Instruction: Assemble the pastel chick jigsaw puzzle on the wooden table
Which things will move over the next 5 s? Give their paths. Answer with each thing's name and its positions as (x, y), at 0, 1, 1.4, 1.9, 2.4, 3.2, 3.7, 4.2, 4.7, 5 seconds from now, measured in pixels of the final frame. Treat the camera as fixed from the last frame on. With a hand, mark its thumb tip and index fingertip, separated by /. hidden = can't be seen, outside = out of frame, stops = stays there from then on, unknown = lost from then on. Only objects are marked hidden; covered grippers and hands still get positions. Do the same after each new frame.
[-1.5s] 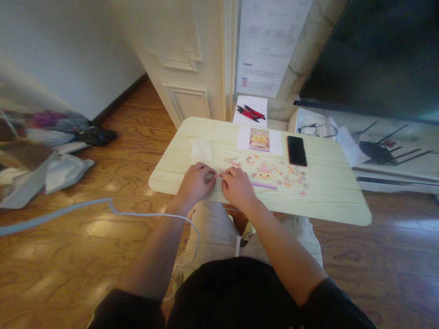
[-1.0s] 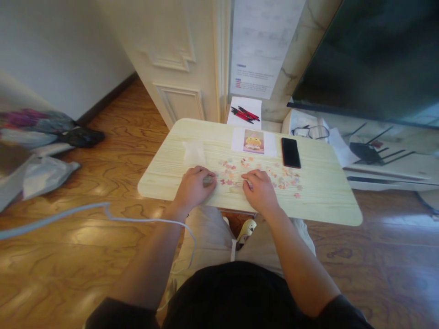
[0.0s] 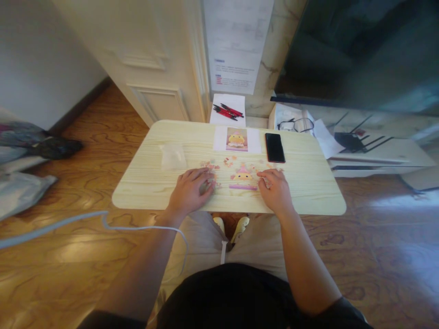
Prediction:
small pastel jigsaw piece: hidden hidden hidden hidden hidden (216, 167) (216, 167) (215, 168) (255, 167) (256, 173)
left hand: (214, 185)/(215, 176) (197, 179)/(198, 169) (198, 182)/(201, 171) (193, 186)/(199, 170) (198, 181)/(198, 174) (200, 184)/(203, 178) (204, 186)/(205, 173) (208, 188)/(210, 174) (221, 190)/(222, 176) (241, 195)/(245, 182)
right hand: (263, 180)/(256, 175) (269, 179)/(264, 176) (265, 179)/(259, 175) (265, 177)/(259, 174) (267, 176)/(261, 173) (233, 187)/(226, 185) (217, 187)/(212, 182) (217, 168)/(217, 167) (255, 170)/(256, 168) (257, 175)/(255, 174)

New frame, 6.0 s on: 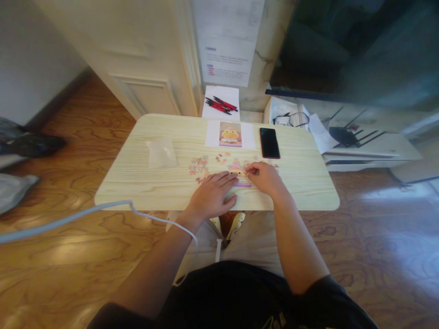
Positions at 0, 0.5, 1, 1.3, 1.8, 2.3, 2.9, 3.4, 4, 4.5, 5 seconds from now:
small pastel jigsaw piece: (246, 171) (251, 168) (248, 173) (247, 174) (245, 174) (246, 173) (244, 170) (247, 169) (278, 162) (272, 164) hidden
right hand: (248, 174)/(246, 172) (254, 170)/(249, 169) (248, 174)/(250, 173) (248, 175)/(249, 174) (248, 174)/(249, 175) (249, 174)/(248, 172) (247, 172)/(244, 171) (249, 171)/(247, 170) (281, 165)/(277, 163) (275, 168)/(271, 166) (255, 166)/(251, 166)

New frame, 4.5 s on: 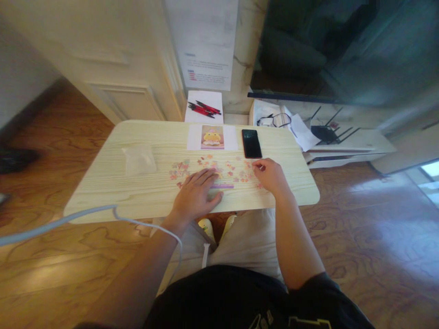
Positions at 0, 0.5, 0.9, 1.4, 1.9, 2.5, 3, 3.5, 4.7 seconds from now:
left hand: (220, 193)/(221, 177) (219, 192)/(219, 177) (218, 195)/(220, 181) (216, 205)/(218, 200) (218, 199)/(223, 187) (220, 196)/(222, 179) stops
right hand: (256, 168)/(252, 166) (236, 167)/(233, 168) (250, 170)/(246, 168) (257, 170)/(253, 168) (272, 173)/(262, 170) (264, 176)/(261, 174) (258, 175)/(255, 175) (253, 173)/(245, 173) (262, 164)/(256, 162)

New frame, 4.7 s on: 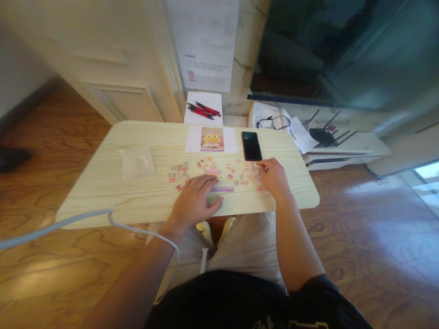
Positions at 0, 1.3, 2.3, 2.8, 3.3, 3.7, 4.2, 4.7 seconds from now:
left hand: (220, 198)/(221, 183) (220, 198)/(221, 181) (220, 198)/(220, 182) (218, 201)/(221, 192) (218, 205)/(221, 195) (219, 207)/(222, 198) (218, 204)/(219, 199) (176, 187)/(178, 177)
right hand: (262, 167)/(256, 165) (264, 169)/(264, 167) (243, 172)/(242, 173) (233, 172)/(230, 171) (234, 166)/(229, 165) (232, 169)/(229, 167) (235, 169)/(234, 167) (227, 171)/(224, 170)

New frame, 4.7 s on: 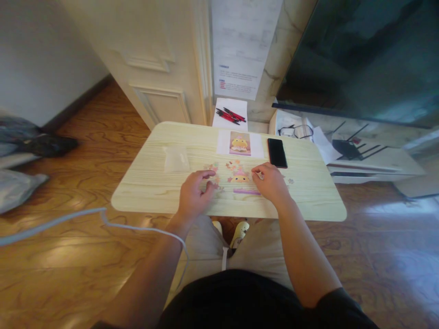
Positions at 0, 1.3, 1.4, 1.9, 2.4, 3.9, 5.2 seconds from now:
small pink jigsaw piece: hidden (217, 186) (217, 186) (216, 184) (217, 184) (250, 177) hidden
left hand: (211, 184)/(214, 175) (200, 186)/(201, 171) (197, 185)/(197, 170) (200, 183)/(199, 171) (204, 183)/(202, 172) (242, 194)/(246, 184) (242, 194)/(246, 184)
right hand: (255, 174)/(252, 173) (219, 187)/(220, 184) (219, 186)/(220, 184) (220, 187)/(216, 186) (221, 187)/(218, 187) (255, 177)/(249, 178) (268, 178)/(265, 178)

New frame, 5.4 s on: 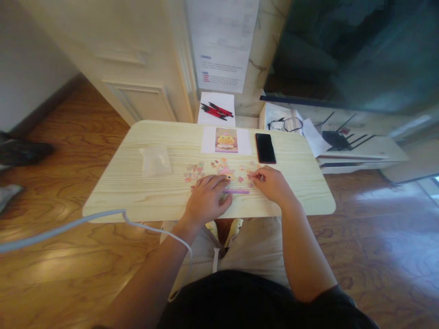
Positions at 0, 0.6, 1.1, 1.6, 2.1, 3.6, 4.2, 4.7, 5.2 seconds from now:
small pink and yellow jigsaw piece: (250, 175) (244, 175) (241, 170) (239, 178) stops
left hand: (229, 195)/(233, 183) (229, 194)/(231, 183) (228, 193)/(229, 182) (226, 195)/(227, 193) (228, 193)/(229, 182) (227, 191)/(229, 177) stops
right hand: (254, 178)/(251, 178) (247, 175)/(244, 176) (245, 172)/(242, 171) (241, 177)/(239, 177) (241, 179)/(238, 176) (239, 183)/(236, 179) (240, 182)/(239, 181) stops

